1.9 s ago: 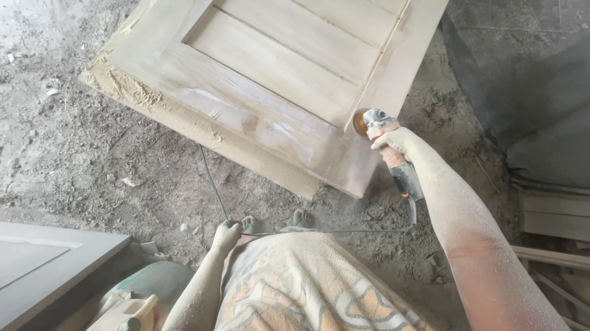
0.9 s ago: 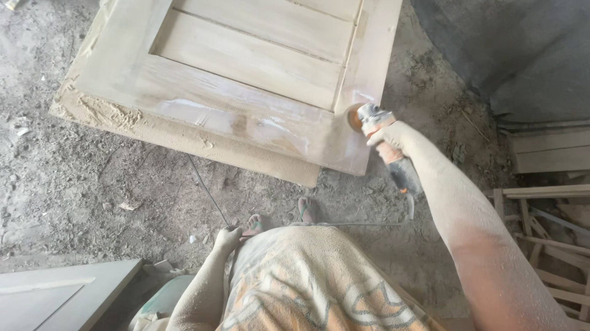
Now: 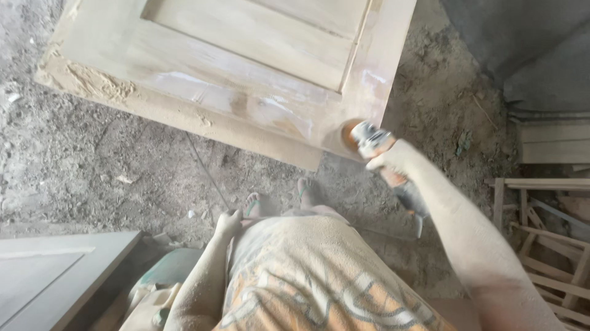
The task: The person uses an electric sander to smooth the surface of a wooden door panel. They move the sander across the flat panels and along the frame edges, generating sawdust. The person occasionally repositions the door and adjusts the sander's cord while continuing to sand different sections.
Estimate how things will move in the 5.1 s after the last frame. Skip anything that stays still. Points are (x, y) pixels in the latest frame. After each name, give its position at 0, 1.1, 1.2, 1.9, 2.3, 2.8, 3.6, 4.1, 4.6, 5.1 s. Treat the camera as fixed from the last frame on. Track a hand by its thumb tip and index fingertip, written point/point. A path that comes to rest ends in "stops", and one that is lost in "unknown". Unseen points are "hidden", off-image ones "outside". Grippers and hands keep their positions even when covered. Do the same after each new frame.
orange and grey electric sander: (385, 164) (397, 158) (390, 161) (368, 161) (383, 109) (395, 60) (414, 1) outside outside (397, 81)
black power cord: (238, 220) (247, 208) (248, 207) (249, 210) (289, 163) (316, 123) (324, 109) (327, 94) (326, 95) (312, 147)
left hand: (239, 213)/(241, 214) (247, 204)/(249, 206) (247, 202)/(249, 204) (234, 201)/(240, 197) (227, 136)/(218, 115) (266, 98)/(236, 82) (266, 100)/(238, 80) (265, 99)/(239, 78) (265, 100)/(239, 78) (260, 112)/(249, 91)
right hand: (370, 167)/(374, 161) (377, 167)/(382, 159) (373, 170)/(378, 161) (355, 170)/(359, 160) (366, 113)/(367, 107) (382, 67)/(380, 58) (397, 4)/outside outside outside (380, 83)/(380, 78)

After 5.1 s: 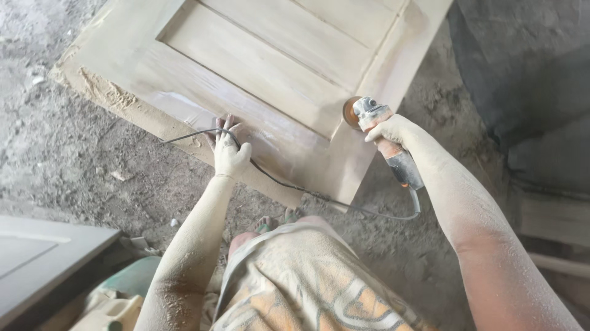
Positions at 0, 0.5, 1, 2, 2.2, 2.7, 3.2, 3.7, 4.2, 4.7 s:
orange and grey electric sander: (384, 140) (376, 165) (416, 100) (420, 61) (413, 94) (381, 177) (405, 118) (425, 61) (423, 73) (393, 168)
black power cord: (290, 187) (289, 204) (322, 179) (330, 159) (330, 171) (306, 212) (314, 192) (327, 168) (329, 176) (305, 207)
left hand: (246, 145)/(240, 123) (252, 164)/(237, 132) (262, 165)/(236, 135) (274, 160)/(239, 135) (275, 160)/(242, 131) (264, 180)/(246, 143) (260, 181)/(247, 143) (269, 175)/(248, 141) (267, 176)/(247, 142) (262, 180)/(247, 142)
right hand: (368, 138)/(368, 133) (361, 170)/(360, 161) (400, 102)/(398, 95) (405, 62)/(402, 58) (397, 92)/(395, 88) (371, 187)/(370, 176) (392, 123)/(388, 116) (402, 61)/(399, 56) (400, 71)/(395, 65) (378, 173)/(371, 161)

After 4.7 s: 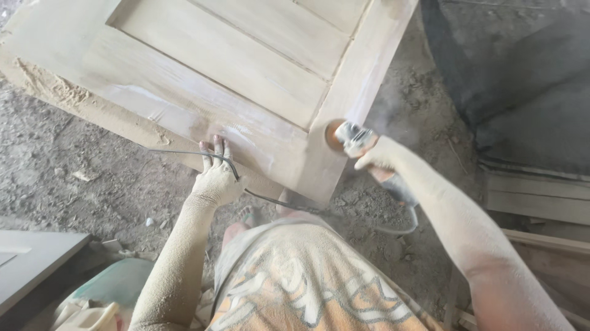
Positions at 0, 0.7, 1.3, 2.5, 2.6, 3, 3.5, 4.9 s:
orange and grey electric sander: (372, 161) (384, 139) (408, 58) (373, 190) (365, 202) (381, 161) (416, 76) (353, 215)
black power cord: (286, 204) (294, 200) (315, 160) (283, 214) (284, 215) (289, 206) (328, 167) (274, 227)
left hand: (241, 179)/(223, 140) (240, 183)/(224, 143) (259, 164)/(225, 137) (238, 182)/(233, 147) (240, 185)/(232, 148) (240, 176)/(236, 152) (259, 162)/(235, 144) (242, 187)/(235, 148)
right hand: (357, 166)/(350, 154) (371, 142)/(371, 134) (388, 59)/(387, 56) (358, 194)/(358, 183) (355, 212)/(357, 200) (367, 167)/(367, 158) (399, 71)/(397, 65) (340, 221)/(341, 208)

